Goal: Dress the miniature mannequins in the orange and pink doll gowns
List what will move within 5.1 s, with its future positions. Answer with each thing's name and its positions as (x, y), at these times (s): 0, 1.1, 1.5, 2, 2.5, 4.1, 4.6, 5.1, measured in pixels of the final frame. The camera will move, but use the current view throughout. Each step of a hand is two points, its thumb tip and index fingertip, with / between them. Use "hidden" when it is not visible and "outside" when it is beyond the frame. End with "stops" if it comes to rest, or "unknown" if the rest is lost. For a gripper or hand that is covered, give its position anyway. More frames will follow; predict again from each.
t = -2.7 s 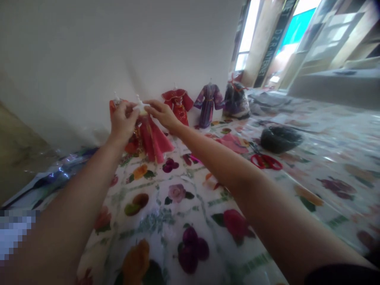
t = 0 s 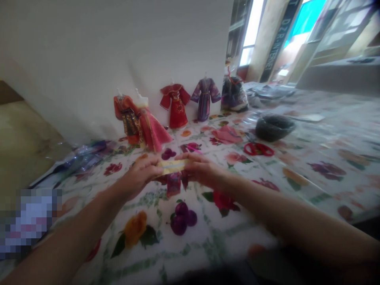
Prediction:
yellow sash with purple fabric panels: (173, 174) (178, 189) (178, 189) (173, 185) (170, 186) (174, 187) (165, 185) (165, 185)
left hand: (165, 170)/(163, 173) (172, 177)/(170, 172) (179, 177)/(171, 183) (169, 171)/(166, 174) (160, 175)/(162, 168) (167, 187)/(170, 176) unknown
right hand: (184, 166)/(177, 160) (185, 174)/(179, 173) (182, 176)/(178, 166) (181, 189)/(171, 175) (189, 179)/(178, 172) (185, 180)/(180, 178) (180, 199)/(174, 200) (181, 185)/(181, 187)

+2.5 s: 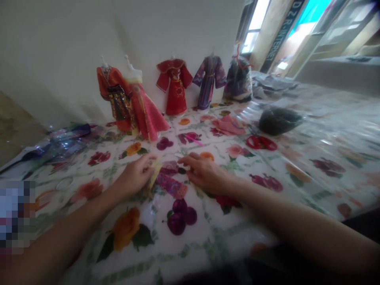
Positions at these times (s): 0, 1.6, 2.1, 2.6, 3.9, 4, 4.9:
yellow sash with purple fabric panels: (166, 180) (171, 181) (162, 181) (161, 180) (164, 171) (163, 172) (159, 171)
left hand: (155, 167)/(158, 159) (163, 181)/(166, 169) unknown
right hand: (189, 173)/(176, 164) (185, 174)/(178, 172) (179, 197)/(171, 197) (180, 180)/(179, 181) (181, 139)/(182, 139) (182, 137)/(182, 138) (168, 177)/(161, 176)

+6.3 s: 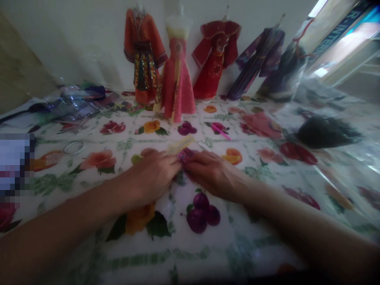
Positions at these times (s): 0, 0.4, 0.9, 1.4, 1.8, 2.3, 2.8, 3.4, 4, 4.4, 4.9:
left hand: (175, 171)/(181, 173) (176, 172)/(181, 172) (177, 173)/(181, 173) (176, 171)/(181, 174) (176, 172)/(180, 174) (176, 172)/(181, 172) (174, 177)/(185, 169) (173, 171)/(184, 170) (186, 184)/(189, 186) (194, 194)/(199, 188) (195, 190)/(187, 191)
right hand: (191, 173)/(187, 173) (194, 173)/(192, 175) (187, 166)/(185, 166) (187, 167)/(185, 168) (187, 167)/(186, 169) (195, 164)/(197, 166) (195, 169)/(192, 171) (199, 167)/(193, 167) (197, 176)/(195, 178) (229, 129)/(227, 132) (232, 128)/(231, 130)

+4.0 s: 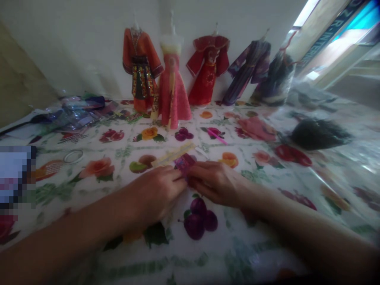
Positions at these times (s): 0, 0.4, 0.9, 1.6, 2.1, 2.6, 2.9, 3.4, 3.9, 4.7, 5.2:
yellow sash with purple fabric panels: (183, 164) (182, 166) (178, 165) (178, 164) (176, 162) (172, 159) (178, 158) (176, 167) (178, 157) (178, 174) (174, 174)
thin pink craft tool: (216, 135) (216, 135) (216, 135) (217, 135) (212, 134) (198, 150) (201, 142) (203, 137) (204, 137) (210, 140) (210, 135)
left hand: (183, 189)/(186, 191) (190, 199)/(195, 193) (191, 195)/(184, 197) (192, 196)/(183, 194) (193, 197)/(184, 190) (194, 196)/(183, 188) (190, 187)/(180, 185) (207, 218)/(193, 211) (205, 194)/(198, 189) (162, 179)/(164, 177) (151, 183)/(153, 179)
right hand: (193, 181)/(192, 183) (223, 134)/(221, 137) (227, 133)/(225, 135) (222, 142)/(220, 140) (214, 143)/(215, 142) (203, 157)/(207, 157) (208, 150)/(208, 150) (212, 138)/(211, 138) (213, 133)/(215, 134) (217, 129)/(217, 137) (219, 126)/(213, 138)

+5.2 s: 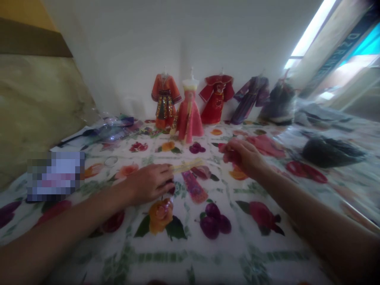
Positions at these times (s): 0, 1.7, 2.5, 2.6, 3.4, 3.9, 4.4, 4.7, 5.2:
yellow sash with purple fabric panels: (191, 180) (181, 178) (189, 179) (190, 179) (190, 180) (187, 175) (189, 175) stops
left hand: (173, 185)/(173, 184) (154, 166)/(156, 174) (174, 189)/(172, 187) (168, 184)/(170, 184) (171, 178)/(179, 178) (174, 179)/(182, 180) (173, 180)/(181, 180) (174, 180)/(178, 180) (177, 180)/(178, 184)
right hand: (229, 141)/(224, 151) (197, 200)/(186, 197) (200, 173)/(199, 172) (201, 172)/(200, 171) (205, 175)/(198, 174) (185, 216)/(180, 205) (186, 219)/(181, 204) (185, 219)/(181, 203) (184, 220)/(187, 210)

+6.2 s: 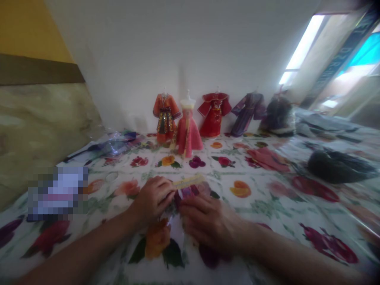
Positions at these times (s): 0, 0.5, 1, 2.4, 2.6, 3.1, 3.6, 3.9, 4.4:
yellow sash with purple fabric panels: (186, 191) (190, 192) (189, 191) (190, 199) (190, 199) (190, 199) (193, 198) stops
thin pink craft tool: hidden hidden hidden hidden hidden (214, 178) (218, 179) (221, 180) (222, 181)
left hand: (174, 193)/(177, 193) (173, 194)/(177, 194) (170, 191)/(172, 186) (177, 139)/(180, 136) (185, 134)/(188, 131) (190, 157)/(195, 157) (191, 173)/(196, 173) (191, 175)/(196, 175) (192, 177)/(196, 175)
right hand: (187, 231)/(180, 215) (183, 240)/(186, 226) (183, 243)/(186, 224) (209, 185)/(204, 185) (209, 185)/(204, 184) (214, 179)/(214, 181) (221, 180)/(221, 183) (225, 179)/(226, 182) (227, 184)/(229, 179)

